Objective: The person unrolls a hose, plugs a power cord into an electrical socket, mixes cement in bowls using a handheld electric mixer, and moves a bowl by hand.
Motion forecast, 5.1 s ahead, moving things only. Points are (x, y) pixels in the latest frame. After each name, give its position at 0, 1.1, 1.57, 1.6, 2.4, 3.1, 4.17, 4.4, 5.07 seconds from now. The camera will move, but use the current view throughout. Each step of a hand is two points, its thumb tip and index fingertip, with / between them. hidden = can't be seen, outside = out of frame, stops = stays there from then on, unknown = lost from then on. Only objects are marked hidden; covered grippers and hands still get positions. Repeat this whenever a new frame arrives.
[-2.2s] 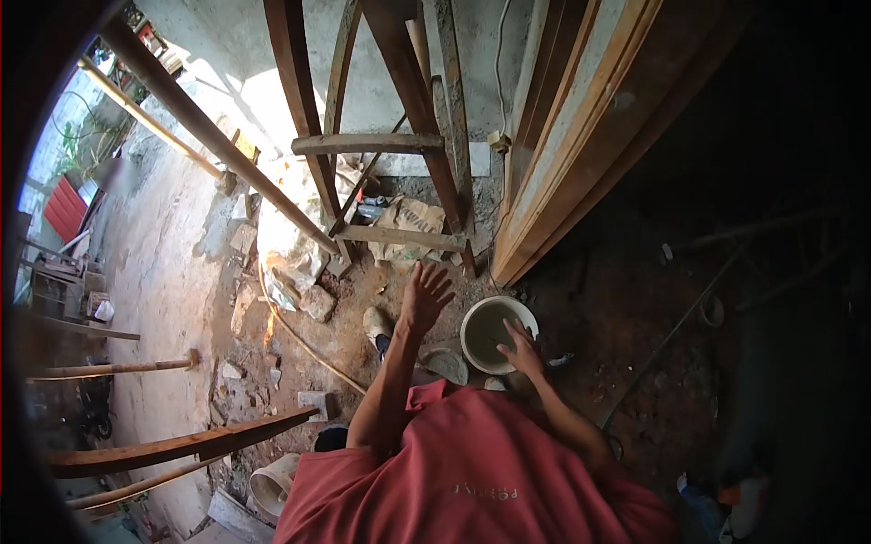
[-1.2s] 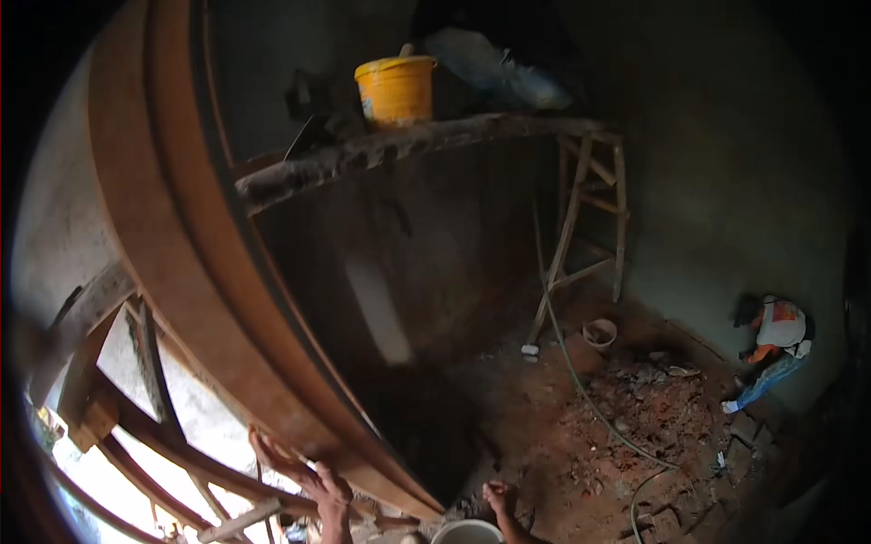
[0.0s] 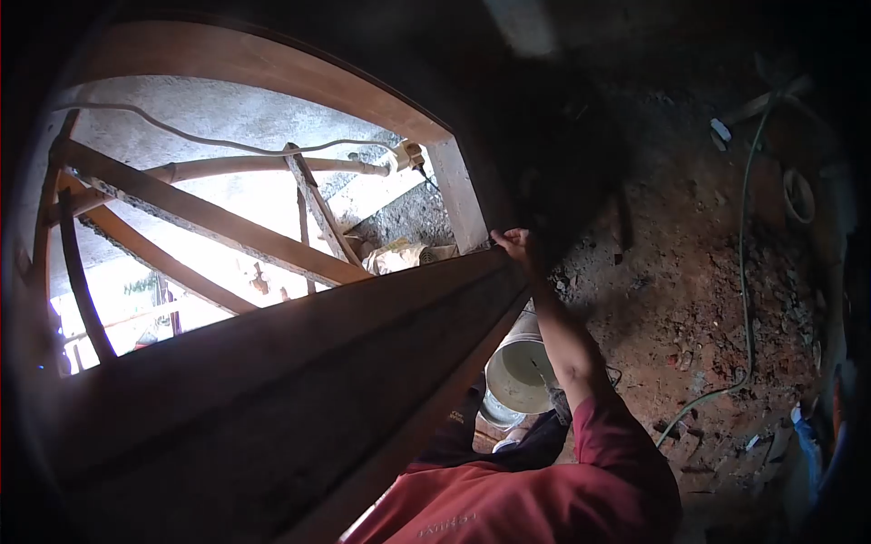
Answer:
yellowish extension socket with white cable: (407, 155) (407, 155) (419, 184) (422, 189) (436, 217) (437, 225) (427, 218) (425, 220) (412, 212)
black power plug with cord: (418, 165) (452, 157) (459, 177) (459, 178) (450, 216) (449, 223) (440, 224) hidden hidden
left hand: (207, 444)/(208, 388) (341, 162)/(322, 138) (374, 165)/(380, 164) (381, 169)/(385, 169) (432, 214)/(435, 217) (430, 231)/(419, 218) (428, 232)/(421, 223) (423, 221)/(421, 215) (421, 464)/(417, 457)
right hand: (495, 229)/(505, 234) (443, 152)/(446, 154) (458, 181)/(467, 182) (458, 185)/(465, 187) (451, 212)/(459, 203) (450, 219)/(459, 213) (441, 224)/(453, 217) (519, 204)/(532, 193) (611, 439)/(611, 440)

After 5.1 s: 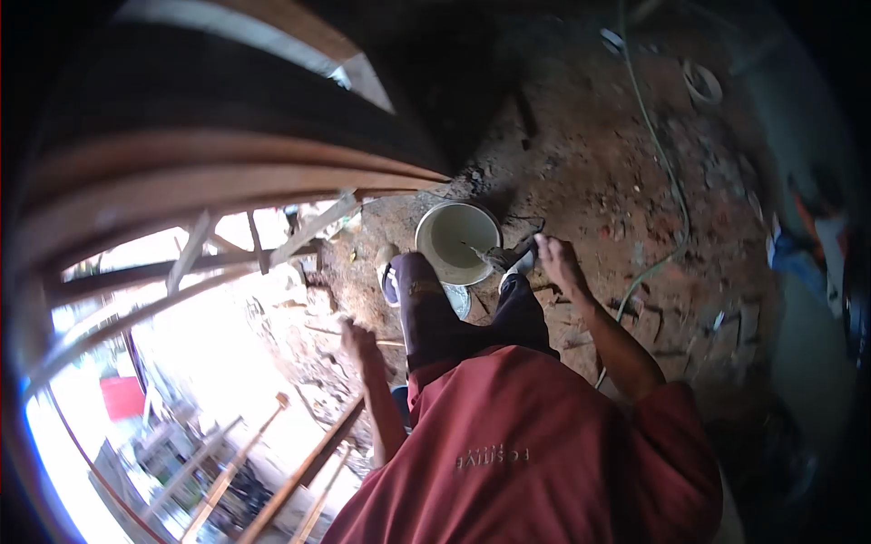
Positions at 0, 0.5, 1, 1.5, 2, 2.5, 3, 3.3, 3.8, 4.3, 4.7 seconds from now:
dark handheld electric mixer: (506, 257) (506, 257) (499, 255) (442, 269) (395, 323) (414, 344) (422, 328) (415, 346) (425, 346) (429, 348) (418, 350)
left hand: (358, 319)/(352, 310) (435, 287)/(449, 270) (499, 421)/(501, 420) (495, 406)/(498, 401) (491, 421)/(494, 415) (510, 409)/(516, 400) (500, 372)/(503, 375) (503, 364)/(509, 375) unknown
right hand: (540, 235)/(543, 245) (478, 293)/(460, 260) (514, 268)/(498, 243) (448, 276)/(445, 259) (405, 331)/(409, 313) (418, 350)/(413, 333) (430, 332)/(423, 314) (423, 350)/(417, 334) (431, 349)/(426, 333) (435, 351)/(428, 336) (425, 354)/(418, 339)

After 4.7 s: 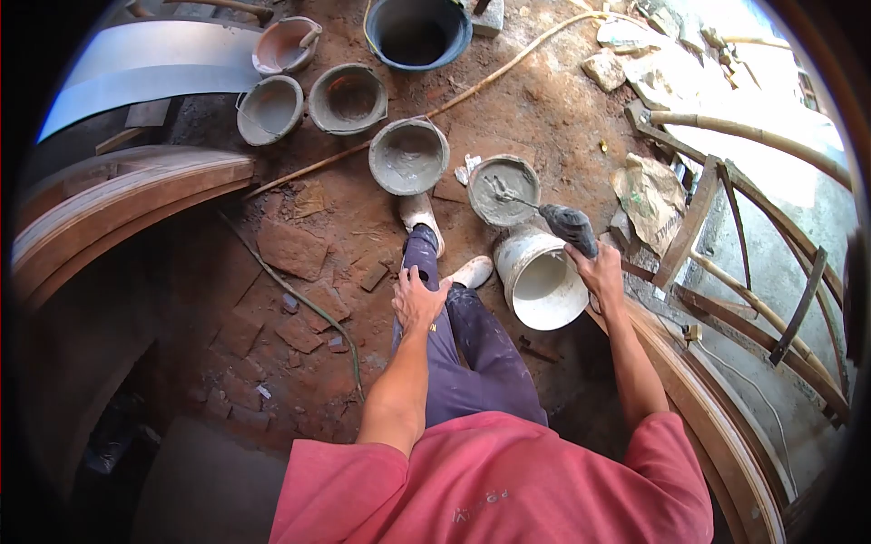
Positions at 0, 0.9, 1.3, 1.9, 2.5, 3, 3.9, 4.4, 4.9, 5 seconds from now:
dark handheld electric mixer: (569, 227) (534, 240) (565, 230) (564, 215) (554, 198) (564, 211) (548, 202) (553, 223) (590, 222) (573, 206)
left hand: (448, 279)/(411, 263) (578, 308)/(577, 290) (557, 309)/(558, 305) (518, 315)/(510, 316) (468, 286)/(458, 282) (469, 280)/(462, 277) (477, 280)/(467, 275) (472, 281)/(467, 279) (481, 281)/(469, 277) (481, 280)/(469, 276)
right hand: (565, 241)/(578, 244) (539, 256)/(552, 256) (562, 244)/(575, 252) (559, 228)/(570, 235) (552, 211)/(565, 223) (565, 225)/(578, 234) (546, 216)/(562, 219) (550, 237)/(566, 241) (584, 234)/(593, 240) (569, 220)/(579, 227)

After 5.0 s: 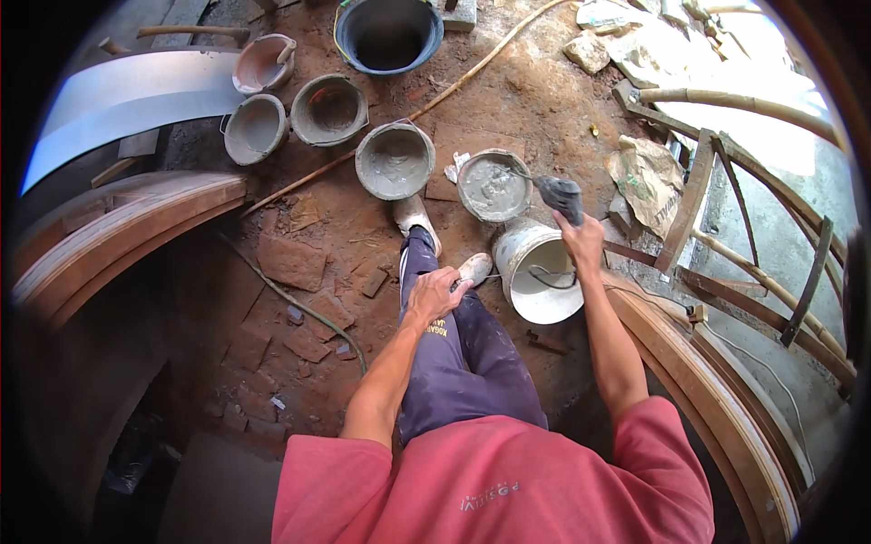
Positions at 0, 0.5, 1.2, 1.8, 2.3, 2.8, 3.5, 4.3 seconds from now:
dark handheld electric mixer: (559, 196) (555, 199) (520, 202) (533, 210) (534, 212) (527, 216) (538, 197) (536, 208)
left hand: (470, 280)/(459, 277) (464, 282)/(453, 276) (453, 284)/(447, 280) (465, 290)/(459, 289) (466, 280)/(460, 281) (471, 284)/(460, 273) (533, 270)/(538, 263) (466, 230)/(445, 239)
right hand: (556, 211)/(568, 217) (550, 213)/(568, 221) (521, 218)/(538, 219) (531, 224)/(551, 228) (532, 226)/(550, 231) (533, 232)/(550, 227) (534, 208)/(555, 223) (530, 215)/(538, 235)

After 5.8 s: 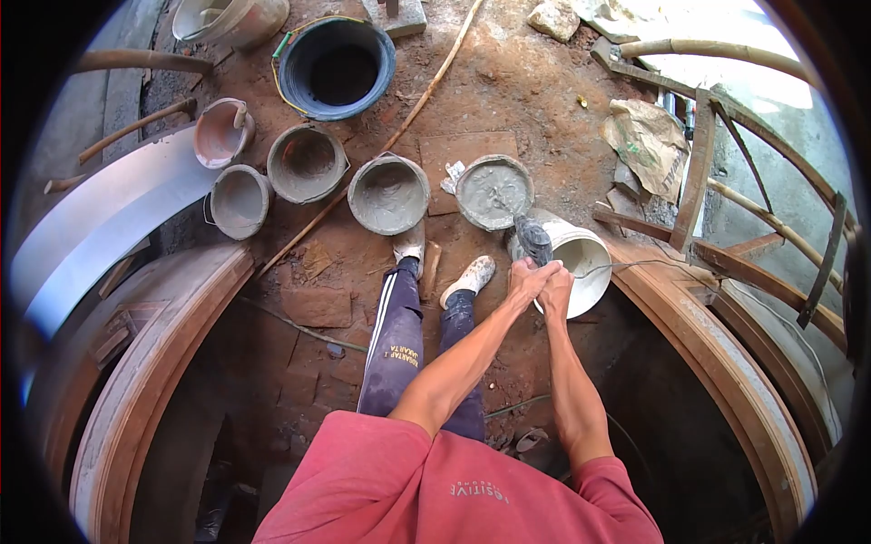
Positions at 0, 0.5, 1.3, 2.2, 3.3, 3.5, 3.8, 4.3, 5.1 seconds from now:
dark handheld electric mixer: (533, 241) (532, 241) (524, 239) (518, 231) (530, 246) (527, 231) (524, 227) (532, 227) (538, 231)
left hand: (557, 261)/(538, 272) (554, 261)/(537, 273) (545, 260)/(530, 269) (541, 251)/(527, 261) (549, 275)/(530, 284) (547, 257)/(529, 267) (544, 251)/(529, 258) (553, 247)/(537, 256) (561, 250)/(547, 262)
right hand: (534, 263)/(546, 272) (532, 264)/(543, 273) (526, 260)/(534, 270) (520, 250)/(531, 261) (526, 267)/(538, 285) (525, 251)/(536, 267) (524, 248)/(534, 259) (533, 249)/(543, 259) (540, 252)/(549, 263)

